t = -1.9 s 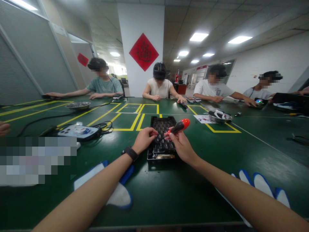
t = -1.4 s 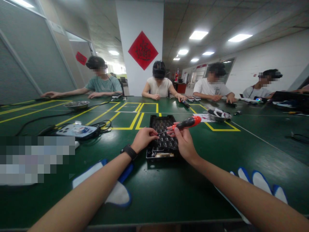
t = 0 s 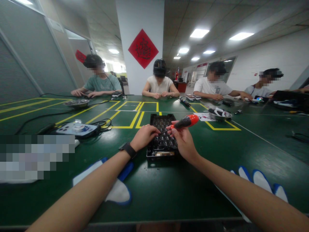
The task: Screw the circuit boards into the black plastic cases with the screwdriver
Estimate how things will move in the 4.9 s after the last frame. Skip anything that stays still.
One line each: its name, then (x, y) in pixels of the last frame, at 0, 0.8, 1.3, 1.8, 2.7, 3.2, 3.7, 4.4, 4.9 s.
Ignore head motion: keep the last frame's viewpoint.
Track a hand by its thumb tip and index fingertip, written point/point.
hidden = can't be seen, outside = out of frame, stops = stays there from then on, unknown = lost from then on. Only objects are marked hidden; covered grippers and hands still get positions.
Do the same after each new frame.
red and black screwdriver: (181, 124) (189, 119) (187, 120) (187, 120) (187, 119) (181, 118) (180, 119) (175, 119) (176, 118)
left hand: (158, 134)/(161, 134) (169, 133)/(170, 144) (167, 131)/(169, 147) (167, 132)/(169, 148) (173, 142)/(174, 142) stops
right hand: (175, 129)/(173, 123) (187, 123)/(183, 121) (185, 123)/(182, 121) (186, 124)/(182, 121) (182, 126)/(180, 121) (179, 126)/(176, 122) (177, 127)/(175, 120) (175, 127)/(169, 128) (175, 128)/(170, 127)

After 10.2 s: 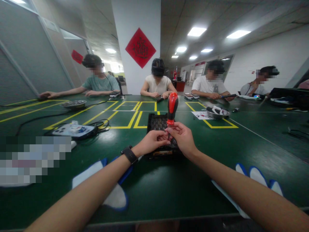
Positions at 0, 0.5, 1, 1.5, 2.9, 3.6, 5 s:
red and black screwdriver: (171, 117) (171, 117) (172, 117) (173, 118) (182, 121) (179, 124) (188, 122)
left hand: (171, 144)/(170, 143) (170, 142)/(170, 143) (170, 143)/(170, 143) (171, 143)/(170, 143) (157, 128)/(157, 124) (148, 133)/(148, 133) (159, 130)/(157, 137)
right hand: (168, 129)/(168, 127) (170, 128)/(168, 126) (170, 128)/(169, 126) (170, 127)/(170, 126) (176, 122)/(174, 121) (176, 122)/(175, 126) (184, 120)/(183, 121)

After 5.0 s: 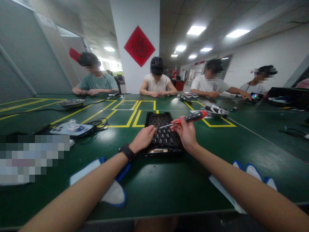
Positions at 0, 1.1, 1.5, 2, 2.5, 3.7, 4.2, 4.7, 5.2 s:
red and black screwdriver: (185, 120) (180, 121) (186, 117) (185, 118) (184, 120) (184, 119) (187, 119) (180, 119) (180, 114)
left hand: (157, 128)/(155, 135) (159, 131)/(157, 137) (157, 127)/(153, 136) (162, 127)/(165, 143) (165, 131)/(167, 146) (165, 132)/(166, 146) (158, 123)/(163, 132) (144, 130)/(148, 131) (172, 142)/(169, 138)
right hand: (182, 118)/(181, 119) (171, 126)/(169, 123) (181, 118)/(178, 118) (180, 118)/(179, 123) (180, 119)/(178, 123) (180, 119)/(178, 123) (185, 116)/(181, 121) (180, 117)/(178, 117) (178, 118)/(177, 112)

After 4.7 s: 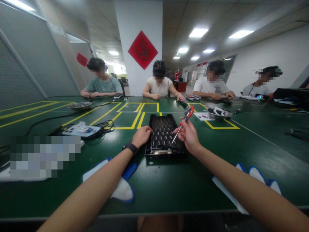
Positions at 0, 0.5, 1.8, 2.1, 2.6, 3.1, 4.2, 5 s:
red and black screwdriver: (183, 122) (183, 118) (173, 119) (175, 120) (176, 120) (174, 119) stops
left hand: (149, 131)/(152, 132) (176, 143)/(173, 140) (171, 139)/(173, 141) (174, 140)/(173, 140) (172, 140)/(172, 142) (174, 142)/(171, 142) (174, 143)/(173, 143) (173, 141)/(174, 140)
right hand: (184, 120)/(181, 119) (182, 121)/(180, 116) (173, 128)/(168, 125) (173, 128)/(170, 127) (174, 126)/(169, 128) (173, 128)/(170, 129) (173, 129)/(169, 128) (172, 131)/(169, 128)

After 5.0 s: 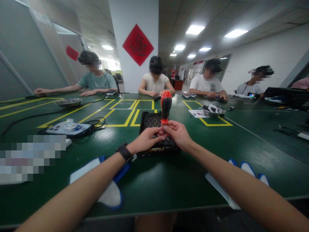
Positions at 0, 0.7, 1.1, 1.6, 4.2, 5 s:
red and black screwdriver: (165, 117) (166, 116) (165, 117) (158, 104) (136, 122) (136, 122)
black plastic case with circuit board: (157, 132) (157, 132) (157, 132) (157, 132) (239, 136) (244, 139)
left hand: (166, 137)/(167, 137) (167, 142)/(164, 143) (167, 140)/(165, 140) (160, 126)/(162, 128) (141, 129)/(136, 134) (141, 130)/(137, 134)
right hand: (165, 128)/(162, 125) (164, 128)/(162, 125) (164, 129)/(163, 125) (175, 118)/(173, 118) (253, 148)/(256, 147) (258, 160)/(267, 163)

